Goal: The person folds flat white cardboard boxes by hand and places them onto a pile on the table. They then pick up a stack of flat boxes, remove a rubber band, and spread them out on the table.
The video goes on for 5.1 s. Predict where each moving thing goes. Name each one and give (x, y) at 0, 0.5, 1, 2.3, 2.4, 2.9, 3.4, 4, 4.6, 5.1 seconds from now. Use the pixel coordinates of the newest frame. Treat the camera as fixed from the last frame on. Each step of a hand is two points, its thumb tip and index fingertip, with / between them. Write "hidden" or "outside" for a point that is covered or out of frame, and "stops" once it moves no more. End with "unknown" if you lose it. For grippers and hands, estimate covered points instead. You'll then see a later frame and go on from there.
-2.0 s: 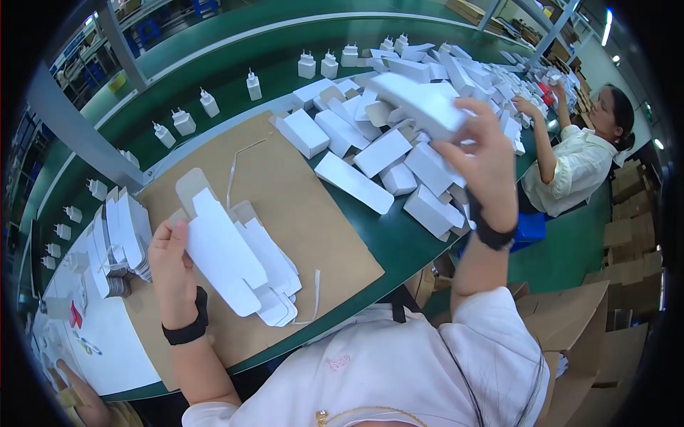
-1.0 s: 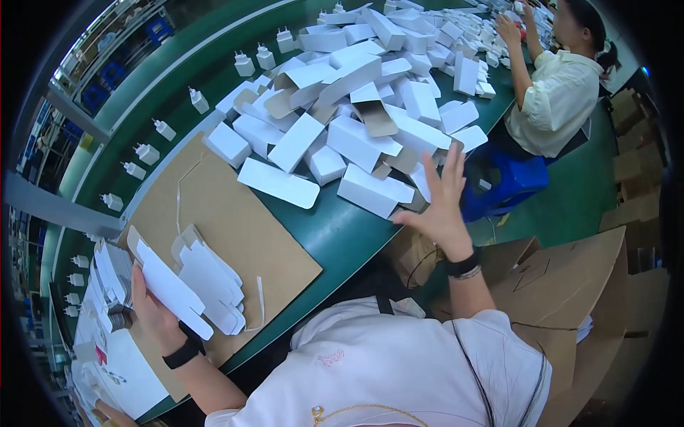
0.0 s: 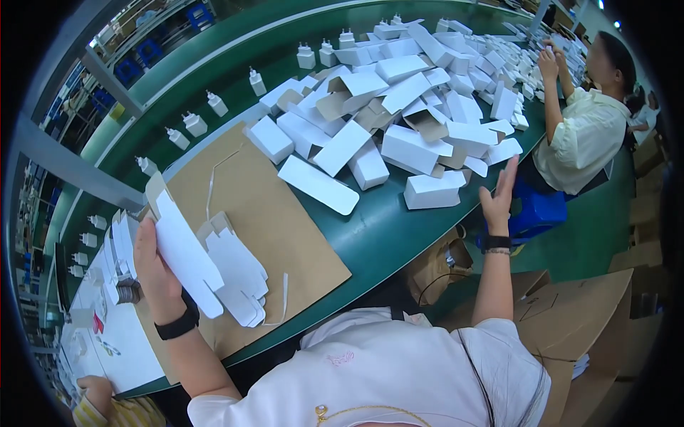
white cardboard box: (184, 248) (228, 217) (209, 213) (205, 252) (200, 256) (287, 119) (287, 136) stops
white cardboard box: (237, 265) (237, 265) (237, 265) (237, 265) (237, 265) (221, 269) (198, 260) (173, 262) (177, 266) (175, 267)
left hand: (147, 219)/(159, 209) (191, 202)/(191, 215) (226, 235)/(175, 193) (195, 229)/(168, 205) (191, 234)/(163, 209) (214, 263)/(186, 241) (201, 235)/(186, 221) (173, 245)/(155, 227) (188, 242)/(169, 216) (201, 255)/(166, 219)
right hand: (486, 186)/(515, 157) (235, 226)/(207, 189) (210, 225)/(214, 212) (188, 233)/(173, 222) (190, 233)/(174, 222) (279, 148)/(257, 135) (201, 240)/(206, 223) (172, 227)/(174, 228) (186, 236)/(171, 221) (193, 228)/(179, 225)

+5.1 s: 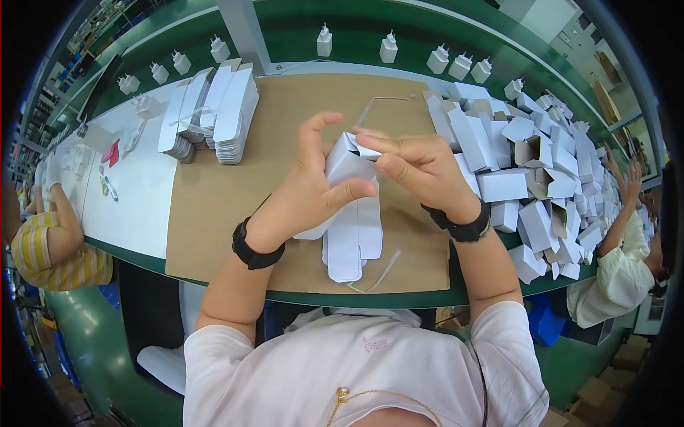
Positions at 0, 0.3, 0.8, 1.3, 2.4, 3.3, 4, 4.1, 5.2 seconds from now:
white cardboard box: (337, 184) (341, 185) (342, 184) (345, 186) (349, 184) (345, 188) (530, 149) (530, 149) hidden
white cardboard box: (353, 235) (353, 235) (353, 235) (353, 235) (353, 235) (353, 235) (347, 215) (344, 216) (376, 189)
left hand: (376, 193)/(335, 117) (381, 202)/(342, 122) (382, 204)/(343, 124) (384, 203)/(345, 126) (385, 188)/(367, 125) (364, 165)/(349, 128) (336, 201)/(317, 153) (334, 200)/(314, 153) (376, 174)/(362, 121)
right hand: (382, 158)/(364, 141) (386, 157)/(366, 136) (382, 161)/(362, 143) (379, 158)/(361, 138) (384, 143)/(373, 131) (370, 168)/(358, 130) (531, 160)/(541, 142) (507, 159)/(515, 138) (391, 168)/(384, 133)

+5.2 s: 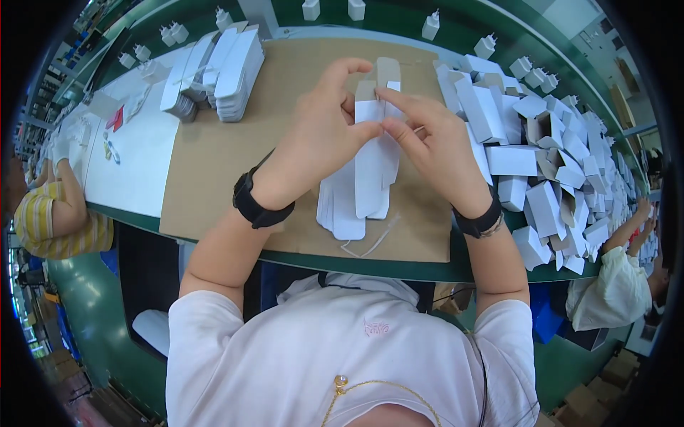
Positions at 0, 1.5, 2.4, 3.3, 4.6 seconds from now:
white cardboard box: (374, 144) (363, 146) (352, 149) (510, 117) hidden
white cardboard box: (344, 203) (344, 203) (344, 203) (357, 176) (346, 134)
left hand: (376, 129)/(364, 76) (384, 134)/(363, 71) (380, 140)/(362, 74) (331, 166)/(318, 152) (370, 117)/(355, 79)
right hand: (392, 125)/(386, 89) (410, 108)/(393, 88) (401, 122)/(386, 106) (506, 122)/(513, 111) (390, 104)/(382, 99)

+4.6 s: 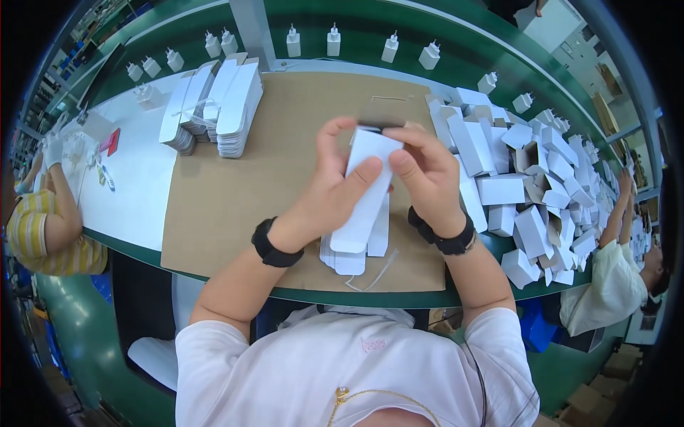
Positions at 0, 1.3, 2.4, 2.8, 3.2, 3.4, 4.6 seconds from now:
white cardboard box: (364, 190) (595, 176) hidden hidden hidden hidden hidden
white cardboard box: (366, 243) (362, 214) (367, 207) (361, 200) (368, 180) (378, 173) (365, 188)
left hand: (379, 165)/(361, 123) (352, 195)/(333, 154) (357, 162)/(351, 154) (355, 164)/(341, 157) (370, 182)/(354, 169) (396, 222)/(375, 137) (389, 206)/(360, 132)
right hand: (397, 153)/(389, 146) (586, 172)/(599, 160) (380, 176)/(384, 137) (371, 194)/(373, 150) (371, 190)/(384, 157) (390, 179)/(408, 165) (397, 165)/(379, 143)

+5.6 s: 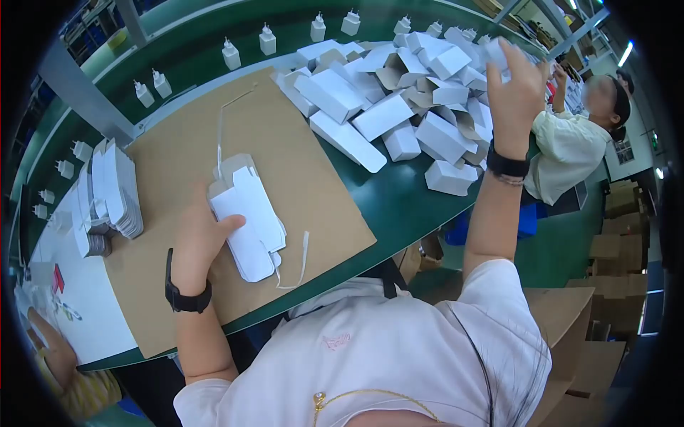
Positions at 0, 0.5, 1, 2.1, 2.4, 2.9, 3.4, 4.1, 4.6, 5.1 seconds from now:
white cardboard box: (248, 219) (230, 200) (238, 214) (213, 170) (189, 168) (194, 170) (220, 104) hidden hidden hidden
white cardboard box: hidden hidden hidden (209, 255) (209, 255) (209, 255) (209, 255) (231, 162) (181, 177) (210, 152)
left hand: (237, 220)/(202, 183) (209, 194)/(199, 180) (218, 194)/(209, 182) (236, 141)/(195, 90) (224, 137)/(189, 91) (237, 169)/(198, 97) (223, 162)/(179, 128) (221, 172)/(210, 163) (219, 173)/(208, 169) (224, 185)/(208, 175)
right hand: (493, 64)/(498, 44) (330, 103)/(322, 81) (244, 190)/(241, 165) (238, 112)/(224, 87) (241, 119)/(225, 86) (252, 111)/(226, 91) (281, 90)/(260, 42) (264, 111)/(257, 81) (216, 161)/(195, 107) (208, 177)/(206, 139)

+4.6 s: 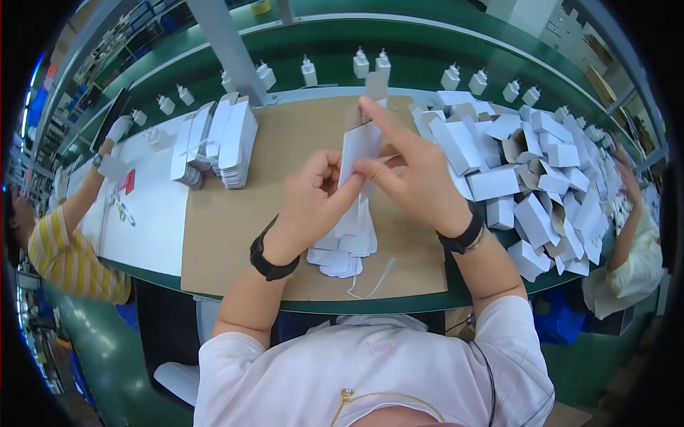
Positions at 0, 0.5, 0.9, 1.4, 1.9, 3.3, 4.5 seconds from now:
white cardboard box: (356, 171) (384, 162) (423, 201) (347, 201) (329, 201) (524, 185) (524, 185)
white cardboard box: (351, 237) (351, 237) (351, 237) (351, 237) (351, 237) (355, 177) (345, 205)
left hand: (359, 176)/(348, 167) (354, 186)/(343, 172) (353, 181)/(309, 133) (354, 172)/(328, 137) (367, 192)/(330, 134) (372, 193)/(354, 161) (366, 187)/(339, 136)
right hand: (365, 166)/(364, 112) (352, 176)/(362, 143) (350, 169)/(356, 135) (365, 168)/(351, 144) (370, 172)/(353, 155) (366, 172)/(378, 155) (375, 169)/(357, 159)

